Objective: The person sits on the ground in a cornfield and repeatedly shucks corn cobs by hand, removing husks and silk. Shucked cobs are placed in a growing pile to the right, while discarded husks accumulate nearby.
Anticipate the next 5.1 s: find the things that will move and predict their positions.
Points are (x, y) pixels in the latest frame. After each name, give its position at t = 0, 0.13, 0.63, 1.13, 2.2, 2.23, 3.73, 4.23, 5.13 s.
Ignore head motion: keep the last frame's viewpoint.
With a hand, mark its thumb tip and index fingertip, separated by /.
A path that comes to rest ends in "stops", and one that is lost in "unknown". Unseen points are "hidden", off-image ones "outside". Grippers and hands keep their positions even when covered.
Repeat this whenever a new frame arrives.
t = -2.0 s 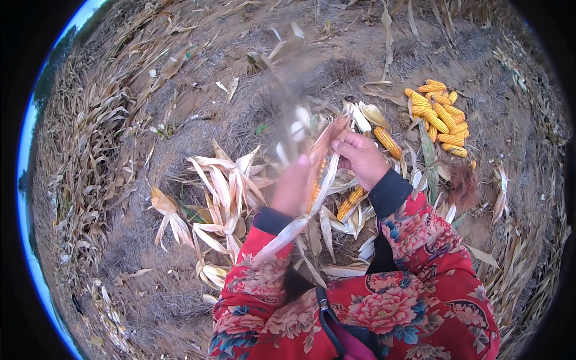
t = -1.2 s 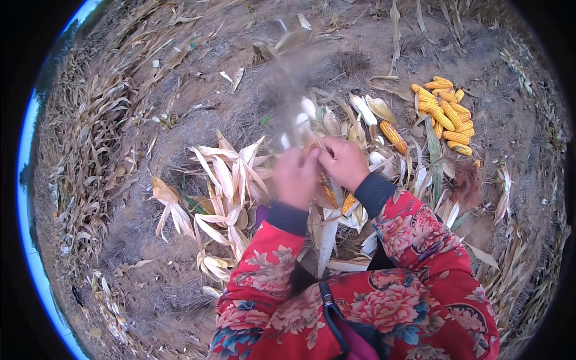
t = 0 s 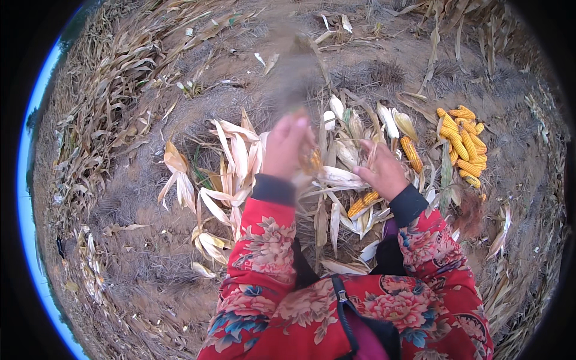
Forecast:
short corn ear with patchy kernels: (308, 151) (332, 158) (352, 155) (361, 163) (324, 143) (322, 143) (318, 150) (320, 149) (325, 137)
left hand: (299, 121)/(307, 122) (337, 141)/(343, 142) (366, 175)/(349, 137) (369, 186)/(357, 133) (324, 139)/(323, 124) (323, 137)/(321, 123) (305, 121)/(324, 136) (305, 124)/(325, 136) (338, 132)/(321, 121)
right hand: (355, 168)/(362, 145) (338, 177)/(341, 152) (371, 135)/(360, 139) (373, 136)/(365, 138) (401, 129)/(395, 128) (398, 130)/(393, 129) (335, 184)/(343, 175) (323, 187)/(334, 174) (361, 148)/(361, 137)

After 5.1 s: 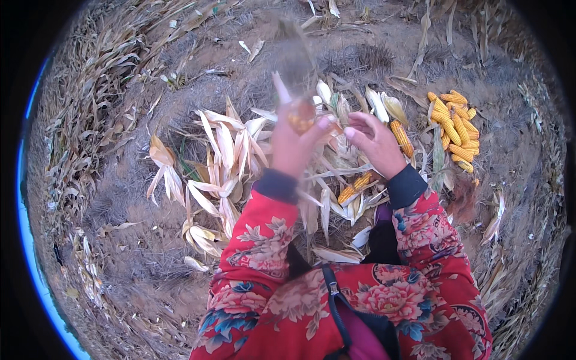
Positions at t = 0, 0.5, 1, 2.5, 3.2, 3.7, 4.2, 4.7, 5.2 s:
short corn ear with patchy kernels: (311, 121) (356, 135) (320, 162) (315, 162) (324, 155) (317, 166) (310, 168) (352, 177) (411, 86)
bunch of pale pink corn husks: hidden (359, 72) (294, 82) (321, 102) (306, 88) (291, 86) (231, 130) hidden hidden
left hand: (324, 115)/(307, 105) (335, 134)/(320, 109) (273, 110)/(286, 103) (258, 121)/(261, 125) (309, 105)/(303, 97) (302, 109)/(295, 107) (227, 122)/(234, 122) (205, 112)/(213, 109) (216, 108)/(221, 107)
right hand: (349, 131)/(350, 121) (361, 124)/(348, 124) (311, 174)/(322, 147) (301, 172)/(306, 164) (313, 159)/(319, 160) (316, 175)/(327, 157) (307, 160)/(302, 167) (351, 170)/(354, 174) (402, 148)/(400, 148)

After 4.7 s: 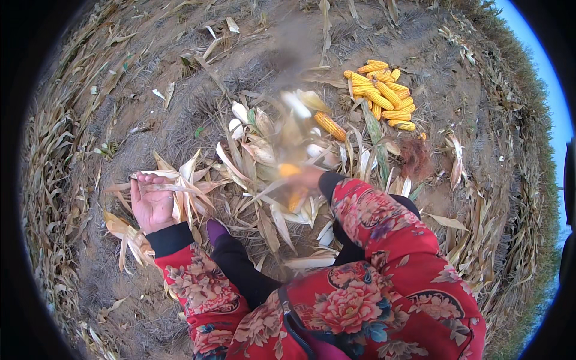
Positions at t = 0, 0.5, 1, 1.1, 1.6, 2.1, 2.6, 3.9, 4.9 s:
short corn ear with patchy kernels: (292, 184) (323, 74) stops
large yellow corn cob: (299, 189) (299, 189) (299, 189) (299, 189) (303, 191) (273, 183) (236, 161) (279, 172) (235, 148)
left hand: (132, 179)/(137, 175) (138, 174)/(141, 172) (138, 184)/(142, 181) (137, 189)/(141, 186) (139, 187)/(144, 184) (172, 164)/(178, 162) (243, 158)/(266, 154) (274, 214)/(256, 150) (211, 166)/(222, 143)
right hand: (284, 180)/(290, 182) (329, 138)/(328, 139) (294, 204)/(295, 203) (292, 206)/(293, 205) (295, 204)/(295, 202) (290, 185)/(278, 176) (273, 179)/(258, 167) (284, 116)/(276, 119) (446, 138)/(453, 141)

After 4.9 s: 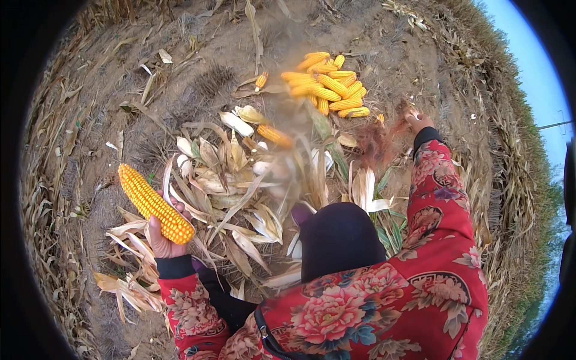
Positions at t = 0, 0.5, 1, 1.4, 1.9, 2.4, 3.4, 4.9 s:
large yellow corn cob: (156, 204) (180, 197) (152, 209) (205, 184) (224, 165) (213, 210) hidden (325, 122)
left hand: (151, 219)/(161, 192) (151, 205)/(183, 190) (126, 217)/(145, 204) (202, 216)/(183, 203) (163, 209)/(145, 212) (131, 218)/(137, 222) (102, 247)/(106, 241) (107, 261)/(107, 257)
right hand: (404, 115)/(414, 115) (214, 185)/(192, 163) (240, 212)/(243, 212) (210, 200)/(184, 186) (230, 185)/(229, 163) (220, 226)/(210, 205) (305, 98)/(302, 102) (210, 204)/(213, 201)

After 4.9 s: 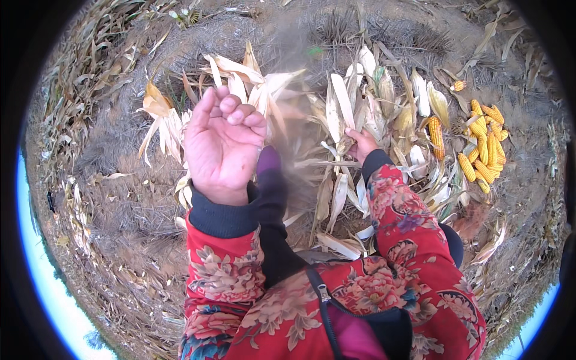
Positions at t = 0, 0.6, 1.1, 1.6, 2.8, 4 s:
corn ear with grey-brown husk: (349, 117) (399, 116) (403, 112) (401, 113) (398, 121) (392, 113)
left hand: (208, 94)/(220, 91) (393, 156)/(383, 109) (396, 147)/(385, 107) (405, 150)/(395, 114) (401, 140)/(370, 74) (381, 120)/(378, 116)
right hand: (347, 129)/(347, 127) (412, 156)/(409, 127) (423, 135)/(412, 120) (417, 136)/(406, 122) (424, 128)/(417, 115) (426, 117)/(422, 111)

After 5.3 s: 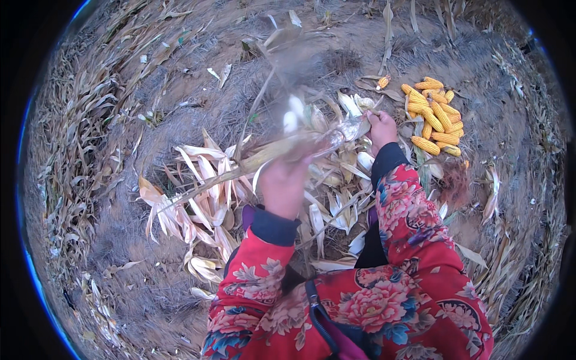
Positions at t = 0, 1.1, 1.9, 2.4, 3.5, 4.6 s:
corn ear with grey-brown husk: (301, 147) (269, 136) (269, 150) (272, 152) (274, 150) (258, 125)
left hand: (304, 159)/(301, 151) (248, 142)/(250, 134) (251, 146)/(252, 140) (262, 147)/(266, 140) (252, 140)/(272, 132) (264, 146)/(262, 132)
right hand: (368, 111)/(364, 112) (339, 138)/(339, 128) (296, 186)/(301, 150) (296, 190)/(300, 160) (302, 181)/(301, 132) (355, 109)/(369, 98)

